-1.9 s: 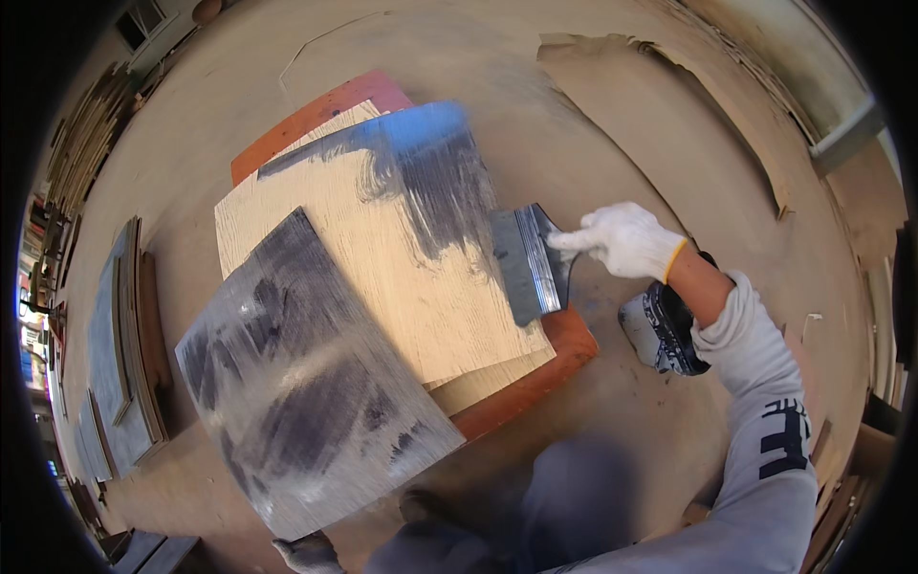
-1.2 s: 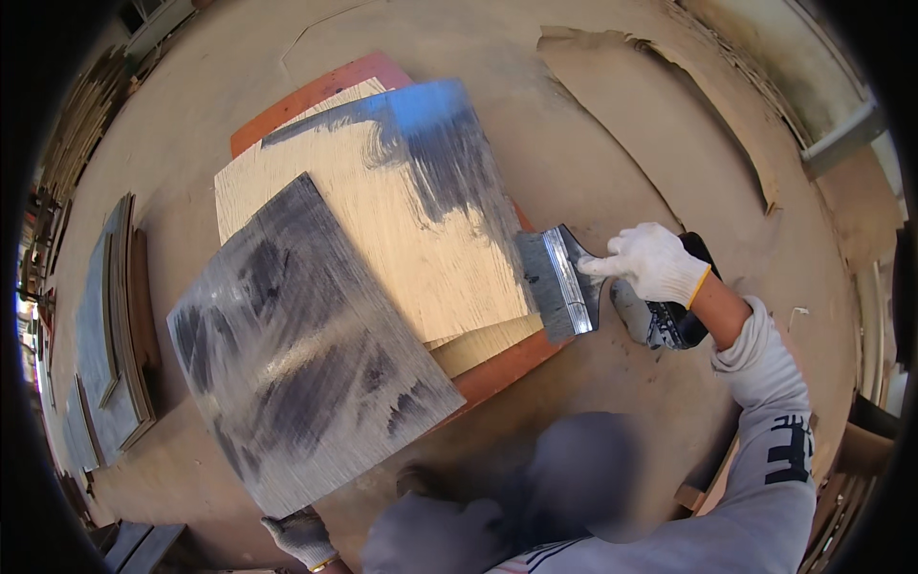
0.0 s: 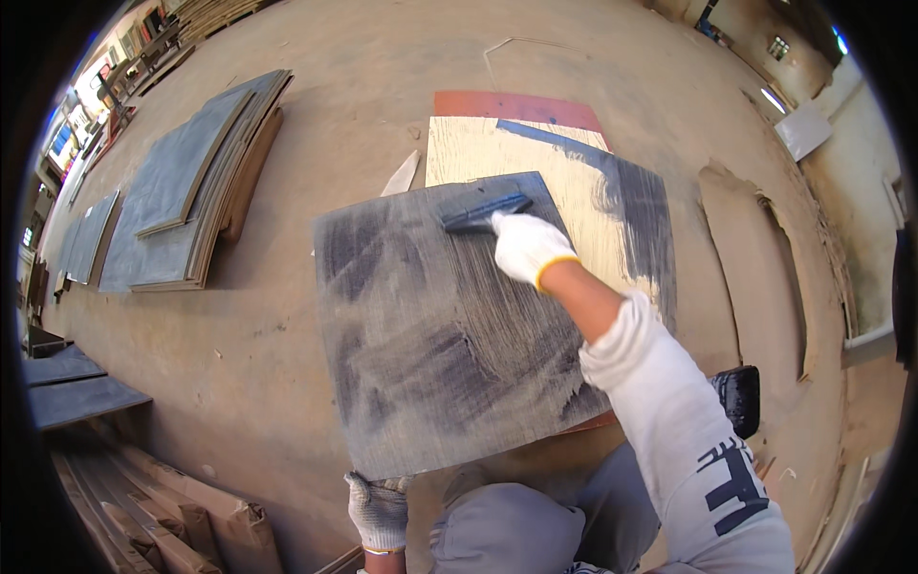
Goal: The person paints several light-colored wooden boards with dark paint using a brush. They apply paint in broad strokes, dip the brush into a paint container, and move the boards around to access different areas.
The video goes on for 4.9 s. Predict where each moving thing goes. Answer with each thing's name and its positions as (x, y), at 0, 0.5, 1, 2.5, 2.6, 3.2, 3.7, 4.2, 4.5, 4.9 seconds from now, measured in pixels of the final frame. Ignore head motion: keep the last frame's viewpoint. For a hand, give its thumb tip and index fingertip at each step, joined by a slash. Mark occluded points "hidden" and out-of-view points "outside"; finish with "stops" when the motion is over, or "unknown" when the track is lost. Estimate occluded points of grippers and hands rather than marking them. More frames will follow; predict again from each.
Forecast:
wide paint brush: (488, 215) (475, 191) (495, 202) (585, 383) (569, 372) (387, 226) (782, 290) (806, 411) (784, 430) (790, 440)
dark-painted square wooden board: (452, 327) (440, 328) (445, 330) (450, 330) (452, 330) (445, 310) (547, 269) (769, 274) (774, 278) (765, 260)
left hand: (343, 477)/(366, 448) (352, 478)/(377, 454) (355, 481)/(381, 456) (331, 434)/(373, 415) (340, 437)/(373, 416) (398, 450)/(403, 403) (409, 422)/(397, 368) (735, 274)/(720, 267) (753, 269)/(743, 274) (754, 256)/(743, 256)
right hand: (515, 249)/(509, 236) (478, 221)/(483, 220) (501, 221)/(502, 215) (632, 420)/(612, 393) (618, 407)/(596, 381) (416, 249)/(414, 240) (781, 343)/(781, 316) (784, 437)/(789, 426) (769, 451)/(770, 442) (779, 462)/(778, 456)

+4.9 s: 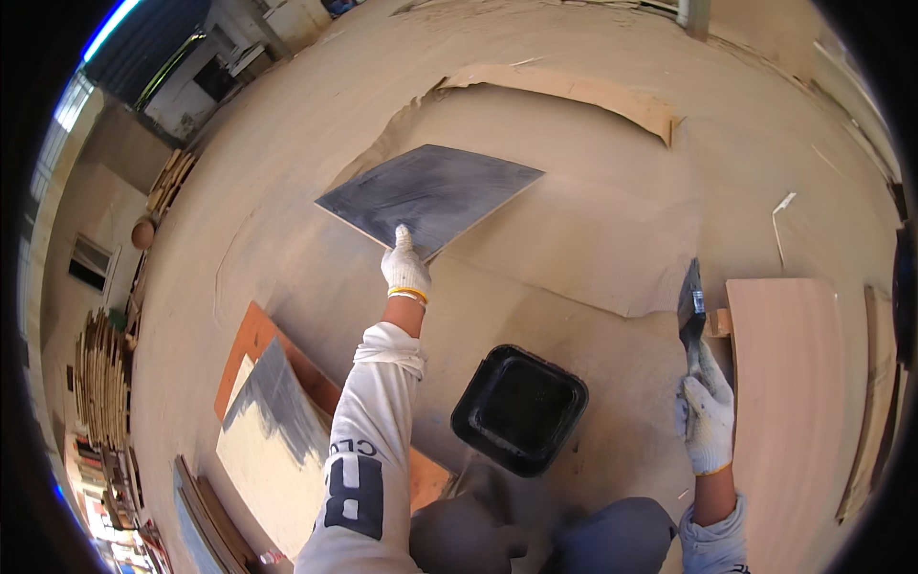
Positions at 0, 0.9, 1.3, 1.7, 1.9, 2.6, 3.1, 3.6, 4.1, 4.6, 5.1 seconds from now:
wide paint brush: (693, 313) (692, 344) (644, 316) (449, 337) (386, 422) (283, 482) (257, 471) (256, 456) (236, 441) (244, 455) (274, 499)
left hand: (401, 224)/(405, 231) (439, 222)/(443, 235) (433, 263)/(436, 262) (387, 476)/(381, 456) (346, 515)/(341, 504) (320, 523)/(295, 515) (360, 537)/(335, 515) (362, 542)/(343, 517) (365, 540)/(345, 514) (370, 536)/(349, 510) (365, 533)/(349, 507)
right hand: (691, 380)/(700, 344) (693, 413)/(708, 378) (657, 376)/(662, 338) (506, 396)/(488, 343) (451, 455)/(416, 417) (314, 504)/(293, 478) (270, 470)/(261, 462) (248, 430)/(249, 438) (237, 423)/(237, 430) (247, 444)/(249, 447) (280, 491)/(281, 490)

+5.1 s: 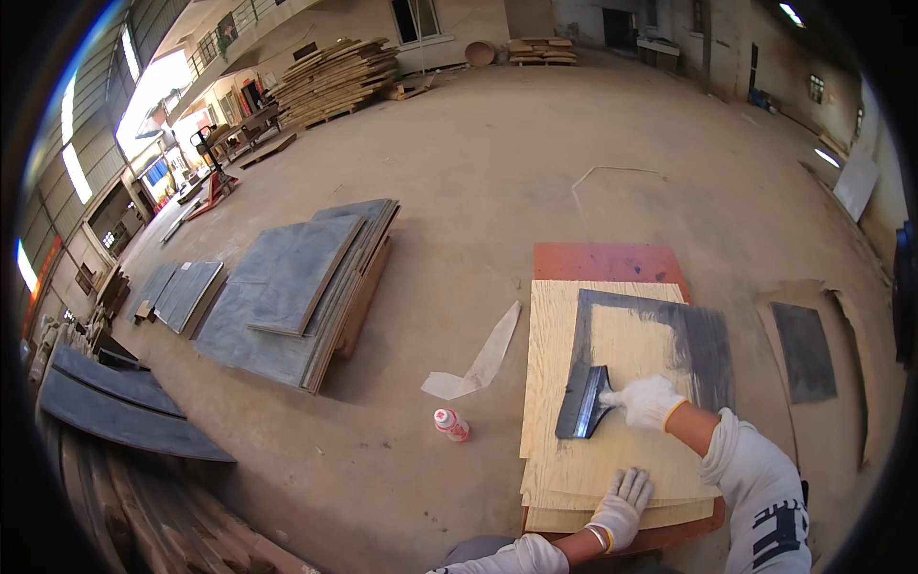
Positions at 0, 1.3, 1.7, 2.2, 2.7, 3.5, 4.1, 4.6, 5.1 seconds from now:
wide paint brush: (588, 402) (584, 437) (584, 446) (615, 417) (630, 410) (627, 467) (628, 471) (637, 476) (605, 468)
right hand: (633, 413)/(612, 407) (628, 448)/(607, 434) (626, 457)/(612, 437) (654, 432)/(639, 414) (671, 381)/(671, 375) (630, 428)/(629, 424) (632, 435)/(630, 425) (625, 445)/(624, 438) (602, 447)/(602, 431)

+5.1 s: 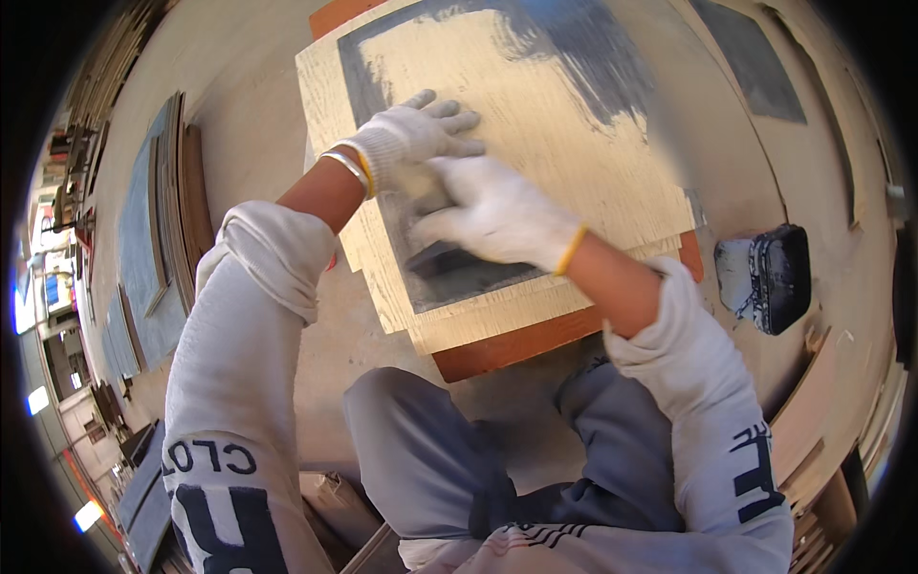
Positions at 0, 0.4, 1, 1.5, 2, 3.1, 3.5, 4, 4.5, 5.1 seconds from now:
wide paint brush: (448, 255) (587, 231) (635, 201) (668, 199) (575, 212) (684, 128) (652, 253) (664, 175) (565, 249) (625, 184)
left hand: (409, 198)/(469, 142) (415, 155)/(463, 145) (415, 155)/(452, 144) (414, 153)/(447, 145) (414, 159)/(439, 150) (425, 160)/(453, 149) (426, 166)/(454, 147) (430, 159)/(451, 147) (448, 138)/(468, 137) (467, 111)/(486, 104)
right hand: (417, 227)/(419, 197) (558, 190)/(553, 175) (622, 155)/(617, 139) (646, 153)/(644, 144) (552, 172)/(542, 152) (736, 117)/(730, 109) (647, 312)/(672, 306) (646, 221)/(662, 216) (558, 302)/(570, 295) (615, 238)/(630, 236)

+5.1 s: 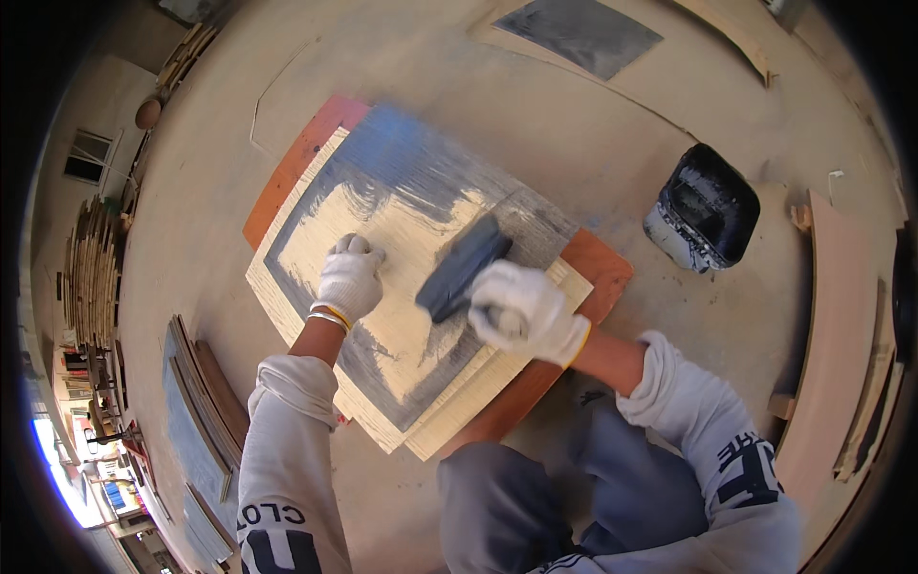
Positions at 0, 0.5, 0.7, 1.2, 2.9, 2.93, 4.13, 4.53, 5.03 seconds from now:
wide paint brush: (466, 273) (476, 243) (495, 243) (709, 193) (733, 199) (736, 200) (401, 248) (375, 254) (365, 229)
left hand: (367, 270)/(380, 255) (404, 332)/(401, 302) (527, 396)/(530, 370) (597, 403)/(606, 387) (587, 400)/(589, 387) (589, 400)/(591, 387) (505, 381)/(514, 370) (464, 389)/(478, 386) (460, 391)/(473, 388)
right hand: (484, 315)/(490, 308) (505, 311)/(502, 278) (557, 279)/(556, 262) (717, 219)/(718, 216) (796, 227)/(787, 230) (797, 229)/(788, 232) (445, 257)/(428, 236) (411, 251)/(396, 239) (392, 224)/(388, 213)

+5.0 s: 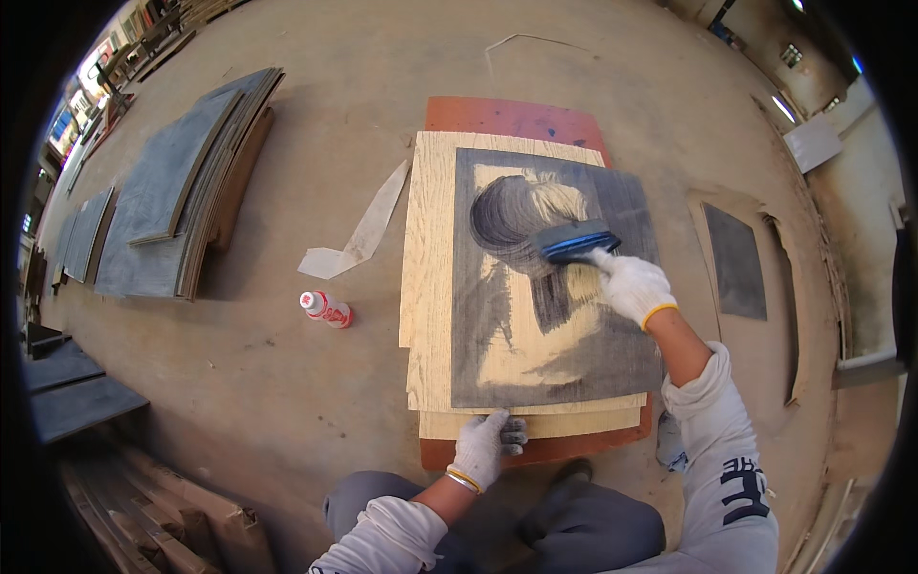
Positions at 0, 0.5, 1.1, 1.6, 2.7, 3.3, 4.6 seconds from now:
wide paint brush: (579, 245) (634, 289) (614, 326) (552, 336) (526, 352) (608, 369) (626, 350)
left hand: (501, 409)/(508, 415) (510, 411)/(517, 419) (503, 409)/(511, 417) (507, 410)/(515, 418) (473, 392)/(490, 414) (481, 395)/(494, 413) (451, 396)/(422, 346)
right hand: (607, 271)/(599, 256) (656, 324)/(653, 301) (632, 359)/(632, 333) (585, 380)/(574, 345) (567, 392)/(549, 364) (634, 414)/(624, 383) (642, 390)/(641, 369)

